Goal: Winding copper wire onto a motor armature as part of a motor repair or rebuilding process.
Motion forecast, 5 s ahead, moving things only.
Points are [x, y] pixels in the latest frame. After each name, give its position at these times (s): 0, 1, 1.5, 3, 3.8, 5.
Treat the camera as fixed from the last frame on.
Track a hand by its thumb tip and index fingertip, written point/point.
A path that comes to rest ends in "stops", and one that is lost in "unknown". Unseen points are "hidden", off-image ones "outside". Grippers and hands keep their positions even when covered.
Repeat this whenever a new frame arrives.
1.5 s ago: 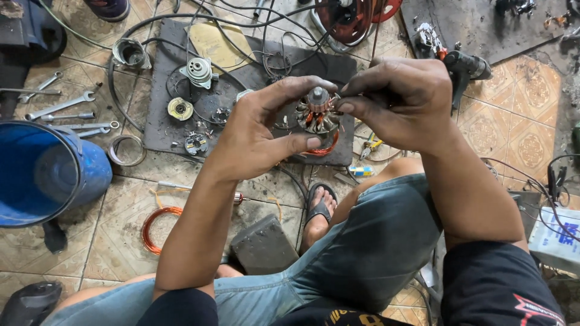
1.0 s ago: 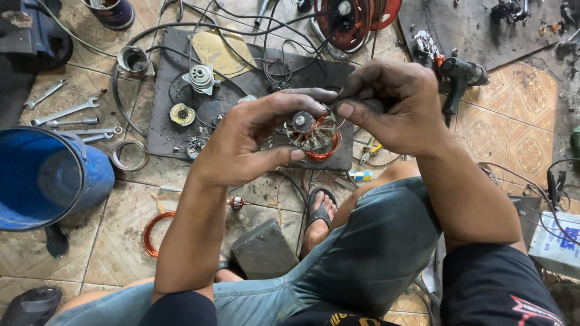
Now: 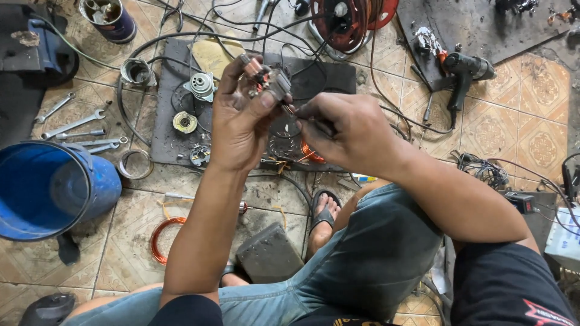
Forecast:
motor armature: [270, 83] [302, 97] [311, 103] [308, 123] [269, 70] [255, 71]
strand of copper wire: [294, 110] [316, 95] [331, 93] [327, 102] [302, 88] [293, 93]
left hand: [272, 100]/[253, 56] [319, 128]/[302, 73] [317, 136]/[317, 84] [309, 150]/[317, 108] [256, 89]/[251, 43] [229, 69]/[264, 60]
right hand: [305, 129]/[305, 119] [321, 94]/[328, 93] [332, 96]/[339, 87] [336, 96]/[339, 82] [315, 101]/[298, 85] [298, 112]/[284, 88]

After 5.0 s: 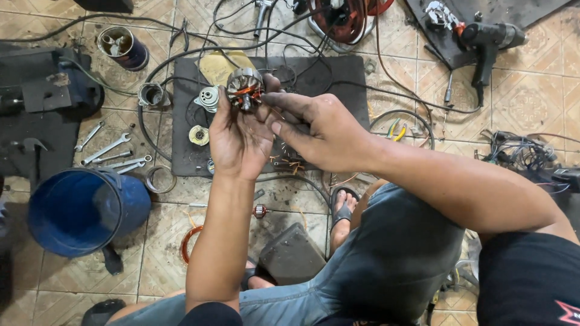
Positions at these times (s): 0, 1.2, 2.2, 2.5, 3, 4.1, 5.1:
motor armature: [246, 88] [258, 93] [280, 114] [285, 115] [293, 125] [252, 109] [259, 97]
strand of copper wire: [272, 108] [279, 117] [298, 110] [302, 112] [311, 114] [283, 113] [284, 121]
left hand: [220, 90]/[252, 76] [250, 103]/[232, 70] [299, 140]/[277, 88] [302, 149]/[283, 91] [301, 159]/[289, 100] [244, 141]/[236, 82] [249, 105]/[239, 85]
right hand: [279, 126]/[263, 104] [295, 131]/[278, 118] [305, 110]/[320, 106] [306, 112]/[319, 109] [306, 118]/[323, 111] [298, 120]/[285, 112] [292, 128]/[280, 117]

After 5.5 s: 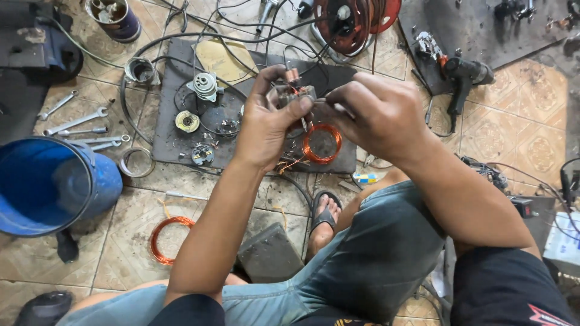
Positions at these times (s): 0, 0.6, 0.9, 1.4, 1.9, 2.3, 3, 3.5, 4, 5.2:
motor armature: [296, 97] [321, 105] [324, 111] [329, 116] [329, 133] [284, 84] [294, 92] [308, 101] [322, 116] [286, 88]
strand of copper wire: [322, 102] [341, 92] [349, 94] [353, 91] [351, 110] [316, 93] [313, 120] [333, 103] [345, 102] [313, 106]
left hand: [309, 97]/[288, 70] [330, 137]/[324, 84] [335, 141]/[327, 91] [335, 152]/[328, 95] [326, 168]/[336, 117] [273, 111]/[255, 51] [305, 96]/[284, 64] [321, 126]/[307, 69] [319, 154]/[322, 92] [265, 103]/[270, 61]
right hand: [325, 104]/[329, 96] [335, 95]/[346, 93] [345, 94]/[368, 92] [356, 99]/[380, 90] [355, 110]/[373, 99] [330, 105]/[316, 88] [320, 109]/[343, 114] [331, 99]/[352, 98] [343, 106]/[358, 100] [324, 118]/[314, 108]

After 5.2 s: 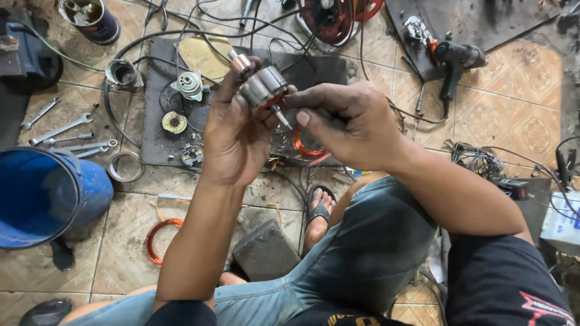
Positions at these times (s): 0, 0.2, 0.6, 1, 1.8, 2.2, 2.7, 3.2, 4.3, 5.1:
motor armature: [261, 88] [263, 84] [263, 89] [275, 99] [293, 114] [294, 113] [300, 140] [262, 112] [281, 109] [295, 118]
strand of copper wire: [290, 106] [294, 106] [290, 126] [299, 106] [318, 104] [322, 102] [327, 122] [298, 124] [305, 115] [307, 95]
left hand: [240, 105]/[243, 61] [238, 97]/[241, 66] [258, 93]/[243, 70] [278, 98]/[264, 77] [309, 150]/[290, 87] [309, 146]/[292, 89] [302, 177]/[304, 120] [250, 147]/[241, 77] [298, 139]/[272, 79] [278, 119]/[287, 93]
right hand: [302, 117]/[291, 108] [303, 121]/[291, 106] [302, 114]/[311, 114] [310, 106]/[332, 108] [312, 110]/[335, 102] [312, 108]/[337, 103] [331, 121]/[349, 107] [310, 122]/[299, 105] [311, 114]/[324, 110] [301, 103]/[319, 94]

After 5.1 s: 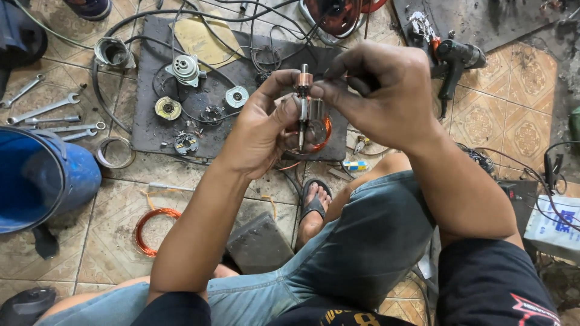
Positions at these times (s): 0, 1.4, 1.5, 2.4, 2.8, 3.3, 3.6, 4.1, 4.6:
motor armature: [307, 105] [292, 123] [295, 125] [280, 85] [276, 116] [277, 121] [236, 129] [183, 179] [235, 119]
strand of copper wire: [322, 81] [314, 100] [318, 99] [298, 94] [295, 108] [288, 95] [285, 88] [223, 143] [270, 135]
left hand: [290, 106]/[299, 78] [282, 118]/[290, 89] [283, 121]/[297, 95] [279, 97]/[289, 71] [269, 104]/[280, 88] [262, 116]/[277, 94] [218, 130]/[231, 100] [175, 174]/[179, 168] [219, 119]/[231, 102]
right hand: [315, 89]/[334, 81] [315, 110]/[335, 106] [315, 108]/[336, 110] [319, 111]/[300, 99] [322, 122]/[294, 106] [330, 103]/[307, 98] [310, 92]/[300, 83] [274, 155]/[228, 126] unknown

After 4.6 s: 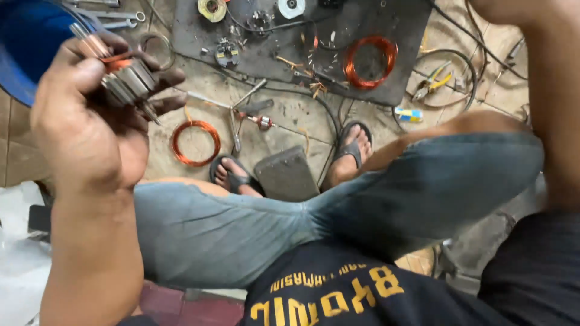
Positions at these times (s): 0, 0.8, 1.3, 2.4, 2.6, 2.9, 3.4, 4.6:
motor armature: [122, 77] [234, 97] [138, 157] [131, 125] [136, 124] [120, 130] [91, 131] [150, 108]
strand of copper wire: [181, 91] hidden hidden [162, 78] [167, 81] [150, 83] [112, 81] [146, 96]
small black tool: hidden hidden [424, 136] [395, 73] [388, 14] outside outside hidden
left hand: [97, 80]/[107, 56] [217, 91]/[226, 81] [117, 153]/[130, 135] [108, 122]/[122, 99] [117, 124]/[118, 104] [104, 129]/[97, 103] [76, 131]/[70, 98] [133, 115]/[133, 79]

